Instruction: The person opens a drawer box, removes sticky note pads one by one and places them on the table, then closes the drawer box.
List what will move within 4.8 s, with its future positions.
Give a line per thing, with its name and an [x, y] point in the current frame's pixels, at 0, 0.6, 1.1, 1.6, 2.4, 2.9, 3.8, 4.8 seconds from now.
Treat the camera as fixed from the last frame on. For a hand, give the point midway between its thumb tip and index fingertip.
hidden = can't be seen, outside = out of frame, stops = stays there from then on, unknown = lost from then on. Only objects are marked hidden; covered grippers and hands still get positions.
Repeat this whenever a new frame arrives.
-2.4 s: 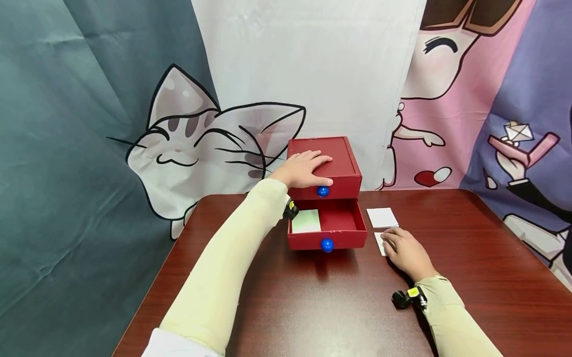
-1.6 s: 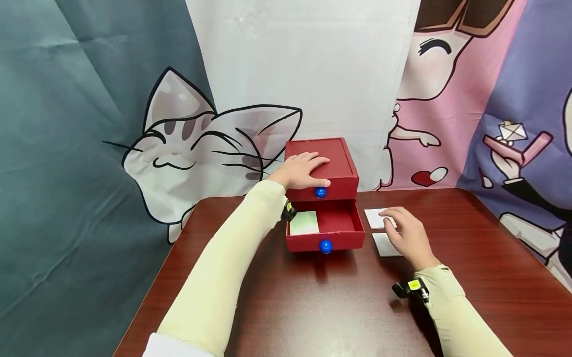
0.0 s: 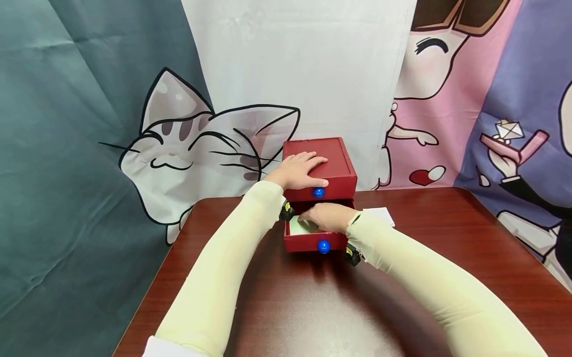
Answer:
light green sticky note pad: [301, 225] [304, 215] [315, 215] [344, 200] [392, 197] [416, 216] [426, 239] [421, 242]
right hand: [306, 227] [309, 222] [318, 218] [345, 200] [393, 193] [419, 213] [436, 237] [417, 239]

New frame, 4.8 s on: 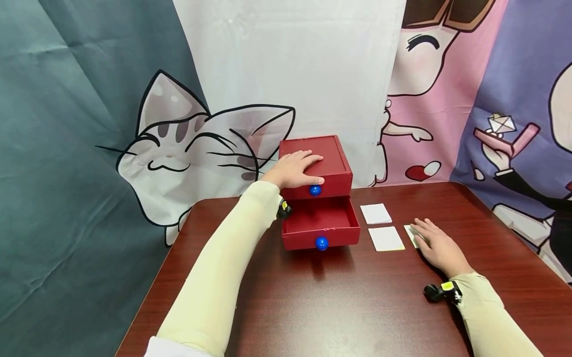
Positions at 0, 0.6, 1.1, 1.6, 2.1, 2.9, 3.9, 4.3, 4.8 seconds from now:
red drawer with blue knob: [321, 227] [321, 227] [321, 227] [321, 226] [319, 224] [317, 215] [316, 210] stops
right hand: [414, 233] [418, 227] [381, 224] [346, 223] [343, 219] [340, 210] [333, 207] [315, 217] [311, 219]

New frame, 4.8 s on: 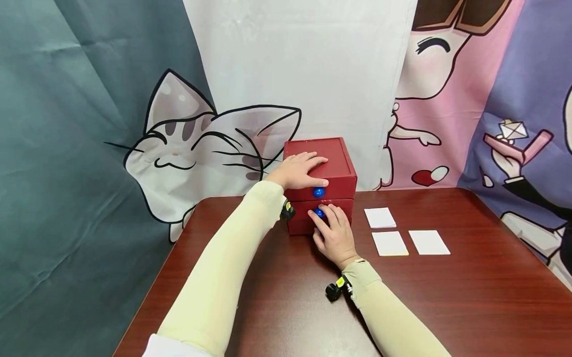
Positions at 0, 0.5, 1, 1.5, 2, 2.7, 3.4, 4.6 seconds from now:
red drawer with blue knob: [311, 228] [311, 228] [311, 228] [311, 228] [319, 227] [319, 230] [322, 237] [323, 243]
right hand: [313, 221] [315, 218] [317, 219] [325, 220] [315, 229] [317, 235] [318, 250] [324, 268]

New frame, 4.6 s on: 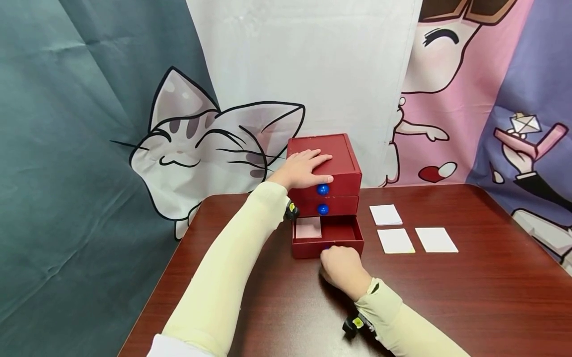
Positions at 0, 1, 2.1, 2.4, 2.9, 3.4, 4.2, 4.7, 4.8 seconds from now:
pale pink sticky note pad: [308, 228] [308, 228] [303, 232] [306, 233] [308, 235] [308, 227] [325, 227] [343, 216] [348, 213]
right hand: [328, 265] [312, 236] [303, 239] [307, 238] [309, 234] [311, 230] [320, 231] [345, 219] [352, 217]

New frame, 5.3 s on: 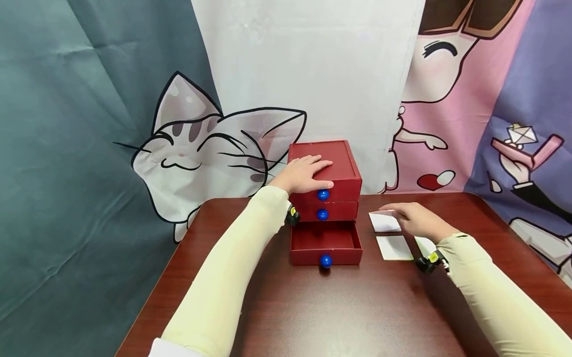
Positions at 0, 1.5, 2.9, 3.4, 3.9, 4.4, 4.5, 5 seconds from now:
pale pink sticky note pad: [384, 212] [415, 220] [421, 221] stops
right hand: [387, 215] [414, 222] [350, 230] [348, 228] [346, 225] [345, 221] [345, 220] [345, 225]

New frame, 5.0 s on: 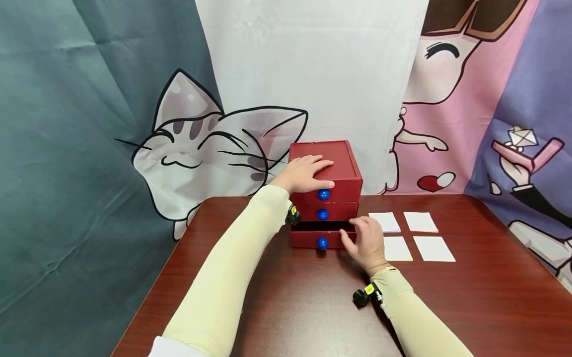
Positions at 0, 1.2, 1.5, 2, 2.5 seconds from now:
right hand: [345, 225] [319, 240] stops

